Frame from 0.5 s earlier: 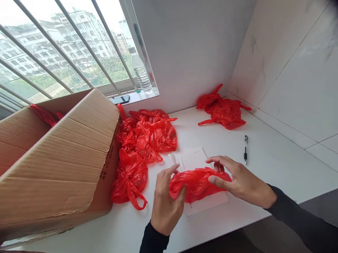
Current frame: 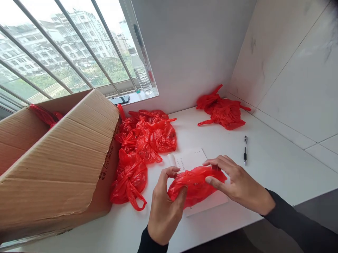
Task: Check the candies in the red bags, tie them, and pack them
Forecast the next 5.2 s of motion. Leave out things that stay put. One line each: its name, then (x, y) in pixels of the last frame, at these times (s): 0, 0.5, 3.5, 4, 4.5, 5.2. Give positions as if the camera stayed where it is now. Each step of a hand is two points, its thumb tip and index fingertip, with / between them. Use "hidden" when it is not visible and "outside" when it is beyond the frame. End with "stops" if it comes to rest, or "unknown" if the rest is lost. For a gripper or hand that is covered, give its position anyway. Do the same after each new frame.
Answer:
red plastic candy bag: (195, 185) (196, 182) hidden (205, 200) (207, 194) (191, 203)
left hand: (181, 184)/(178, 174) (170, 177)/(171, 172) unknown
right hand: (210, 175)/(208, 169) (230, 166)/(227, 158) unknown

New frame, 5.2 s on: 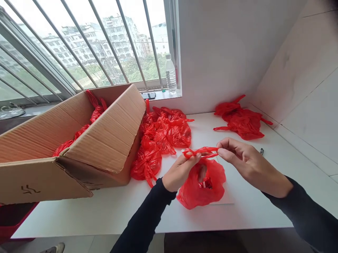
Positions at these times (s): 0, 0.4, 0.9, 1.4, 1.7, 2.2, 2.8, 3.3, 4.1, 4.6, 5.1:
red plastic candy bag: (202, 183) (202, 180) (207, 188) (196, 186) (162, 167) (166, 164) (166, 155) stops
red plastic candy bag: (227, 109) (227, 109) (227, 109) (227, 109) (227, 109) (227, 109) (227, 109) (223, 103) (204, 156) (206, 170) (207, 173)
left hand: (203, 153)/(213, 162) (201, 154)/(211, 159) (195, 168)/(211, 158) (168, 174)/(174, 167) (157, 149)/(161, 148) (168, 158)/(167, 149) (174, 157)/(174, 145) unknown
right hand: (217, 150)/(218, 157) (218, 161)/(226, 172) (201, 162)/(197, 167) (219, 181)/(223, 184) (183, 180)/(183, 180) (187, 181)/(180, 168) (216, 130)/(215, 128) (223, 100)/(226, 98) (210, 162)/(209, 159) (221, 169)/(218, 169) (221, 166)/(222, 168)

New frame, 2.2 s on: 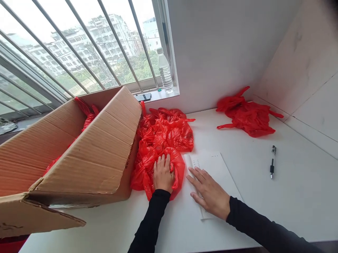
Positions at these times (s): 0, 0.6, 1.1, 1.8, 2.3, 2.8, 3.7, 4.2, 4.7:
red plastic candy bag: (170, 172) (169, 163) stops
red plastic candy bag: (230, 104) (230, 104) (228, 98) (213, 165) (216, 181) (219, 188) (230, 187) (214, 195) (210, 199)
left hand: (172, 165)/(170, 155) (178, 164)/(176, 152) unknown
right hand: (194, 193)/(186, 178) (223, 130)/(221, 128) (228, 94)/(230, 92) (220, 171)/(219, 168) (234, 179)/(231, 179) (235, 178)/(236, 180) (288, 180)/(307, 157) (225, 203)/(231, 204) (234, 203)/(219, 207)

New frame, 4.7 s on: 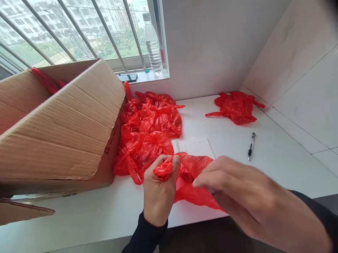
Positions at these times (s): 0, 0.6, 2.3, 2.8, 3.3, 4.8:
red plastic candy bag: (190, 179) (197, 176) (228, 180) (195, 181) (205, 182) (171, 160)
left hand: (180, 159)/(176, 171) (190, 166)/(188, 176) unknown
right hand: (212, 180)/(198, 185) (208, 176)/(201, 174) (214, 147)/(204, 135) (216, 147)/(206, 147) (195, 160)/(184, 160) (215, 178)/(208, 167)

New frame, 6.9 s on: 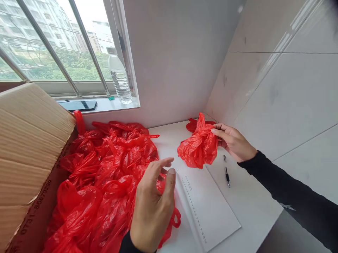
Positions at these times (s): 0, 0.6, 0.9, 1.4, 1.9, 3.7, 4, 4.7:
red plastic candy bag: (199, 147) (234, 205) (241, 197) (287, 211) (263, 237) (248, 241) outside hidden
left hand: (176, 172)/(175, 161) (184, 178)/(185, 182) (189, 187)/(183, 174) (172, 199)/(166, 192) (184, 221)/(172, 214) (183, 225)/(189, 252) (190, 226)/(195, 243) (169, 213)/(180, 241)
right hand: (212, 130)/(210, 131) (208, 175)/(207, 176) (209, 179)/(211, 175) (228, 183)/(227, 178) (215, 207)/(210, 210) (238, 234)/(228, 244) unknown

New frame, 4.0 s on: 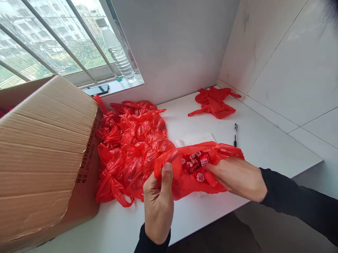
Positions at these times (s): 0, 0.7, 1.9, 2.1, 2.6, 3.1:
red plastic candy bag: (196, 169) (192, 174) (193, 186) (188, 189) (196, 187) (190, 177)
left hand: (169, 168)/(174, 179) (142, 154)/(151, 171) (176, 149)/(188, 149) (180, 157)/(183, 162) (173, 169)/(183, 163) (174, 176)/(173, 151)

